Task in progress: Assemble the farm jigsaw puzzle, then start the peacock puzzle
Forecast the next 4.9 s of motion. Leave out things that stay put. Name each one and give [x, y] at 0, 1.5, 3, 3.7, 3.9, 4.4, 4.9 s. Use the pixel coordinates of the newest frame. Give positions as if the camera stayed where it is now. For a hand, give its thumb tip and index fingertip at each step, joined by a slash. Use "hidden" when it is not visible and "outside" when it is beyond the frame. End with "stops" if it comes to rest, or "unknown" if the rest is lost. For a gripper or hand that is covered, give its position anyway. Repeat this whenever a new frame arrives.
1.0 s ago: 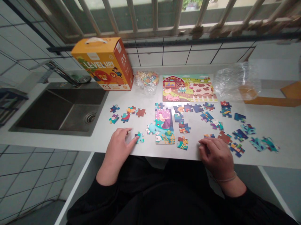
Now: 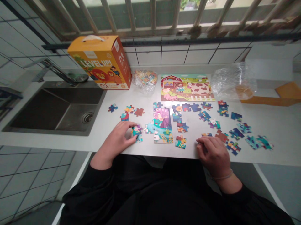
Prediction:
green and purple puzzle piece: [137, 130] [140, 133] [121, 130] stops
purple and white rabbit puzzle piece: [214, 124] [214, 124] [220, 121] [173, 131] [154, 139] [147, 137] [150, 138]
left hand: [135, 135]/[137, 126] [140, 138]/[141, 130] [148, 140]/[150, 133] [148, 146]/[148, 133] [154, 149]/[155, 134] [150, 143]/[149, 132] [153, 144]/[152, 132]
right hand: [199, 144]/[198, 142] [200, 144]/[198, 142] [215, 126]/[214, 117] [176, 134]/[179, 129] [157, 141]/[158, 134] [163, 140]/[163, 135] [181, 147]/[177, 145]

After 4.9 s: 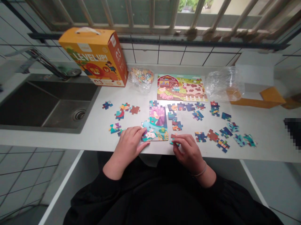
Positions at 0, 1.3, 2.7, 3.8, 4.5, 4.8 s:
purple and white rabbit puzzle piece: [145, 136] hidden hidden hidden [149, 143] [149, 143]
blue and teal puzzle piece: [153, 104] [153, 104] [153, 104] [153, 104] [160, 107] [160, 107]
partly assembled peacock puzzle: [159, 123] [159, 123] [165, 125] [163, 129] stops
green and orange striped puzzle piece: [174, 139] [174, 139] [185, 136] [191, 132] stops
blue and peach puzzle piece: [173, 107] [172, 106] [183, 109] stops
navy and turquoise puzzle piece: [172, 116] [171, 115] [186, 118] stops
left hand: [148, 142]/[148, 131] [151, 141]/[153, 132] [157, 142]/[162, 132] [157, 147]/[160, 137] [152, 106]/[156, 107] [157, 107]/[156, 106]
right hand: [175, 145]/[171, 143] [170, 121]/[167, 111] [181, 139]/[178, 134] [185, 139]/[180, 136] [166, 146]/[162, 140] [166, 146]/[162, 140]

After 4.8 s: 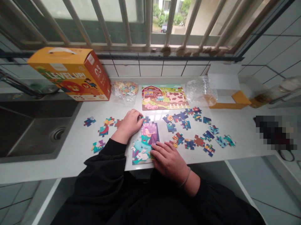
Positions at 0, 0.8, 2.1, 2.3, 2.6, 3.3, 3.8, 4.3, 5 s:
blue and teal puzzle piece: [145, 119] [146, 119] [136, 126] [137, 127] [141, 128] [137, 128] stops
blue streaked puzzle piece: [186, 124] [186, 124] [186, 124] [186, 124] [186, 124] [186, 124] [187, 124] [166, 119] [144, 119]
left hand: [143, 119]/[142, 118] [145, 118]/[146, 115] [139, 128]/[135, 124] [139, 128]/[137, 126] [143, 131]/[142, 133] [150, 156]/[153, 148] stops
right hand: [154, 159]/[150, 154] [154, 159]/[150, 153] [154, 159]/[150, 154] [154, 159]/[150, 153] [154, 159]/[150, 153] [167, 147]/[163, 144] [186, 127]/[188, 121] [170, 125]/[167, 117] [150, 125]/[145, 126]

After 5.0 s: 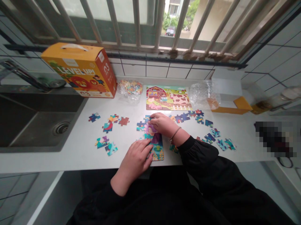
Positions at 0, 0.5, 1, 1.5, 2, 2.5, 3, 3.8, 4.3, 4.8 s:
navy corner puzzle piece: [209, 123] [209, 123] [209, 123] [208, 121] [195, 117] [157, 115] [157, 117] stops
blue and yellow puzzle piece: [199, 119] [199, 119] [199, 119] [199, 119] [199, 119] [199, 119] [199, 119] [199, 119] [200, 121] [176, 119]
right hand: [153, 124]/[148, 125] [148, 130]/[148, 125] [166, 127]/[162, 120] [208, 124]/[205, 119] [192, 118]/[192, 118] [155, 117]/[155, 115] [155, 118]/[155, 115] [157, 121]/[156, 119] [201, 124]/[199, 122] [181, 125]/[180, 117]

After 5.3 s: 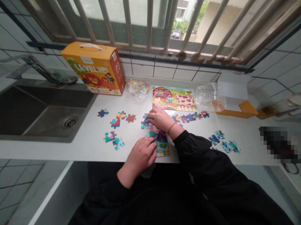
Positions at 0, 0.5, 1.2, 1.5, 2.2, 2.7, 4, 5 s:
left hand: [156, 151]/[158, 146] [157, 151]/[157, 149] [157, 152]/[157, 152] [158, 153]/[157, 152] [149, 156]/[148, 145] [148, 154]/[149, 144] [146, 154]/[152, 145] [118, 143]/[114, 135]
right hand: [149, 119]/[147, 118] [146, 122]/[144, 122] [149, 129]/[143, 120] [145, 129]/[142, 119] [155, 137]/[157, 123] [172, 160]/[167, 147] [190, 151]/[190, 152] [192, 153]/[193, 158]

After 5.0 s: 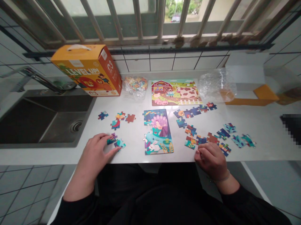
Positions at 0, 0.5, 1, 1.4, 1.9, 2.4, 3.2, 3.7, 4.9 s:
light teal puzzle piece: [120, 144] [122, 143] [122, 143] [132, 140] [147, 130] [148, 129] [148, 128] stops
green and orange striped puzzle piece: [190, 143] [190, 143] [190, 143] [190, 143] [190, 143] [190, 143] [190, 143] [190, 143] [172, 140]
left hand: [118, 145]/[114, 137] [124, 146]/[121, 140] [126, 146]/[122, 140] [133, 143]/[134, 136] [149, 132]/[151, 128] [150, 133]/[152, 130] [158, 147]/[156, 130] [165, 169]/[167, 153] [159, 160]/[163, 156]
right hand: [197, 151]/[198, 156] [197, 150]/[198, 156] [197, 150]/[198, 155] [197, 150]/[198, 155] [196, 150]/[197, 155] [196, 149]/[197, 154] [197, 150]/[197, 154] [197, 149]/[196, 153] [174, 144]/[173, 136]

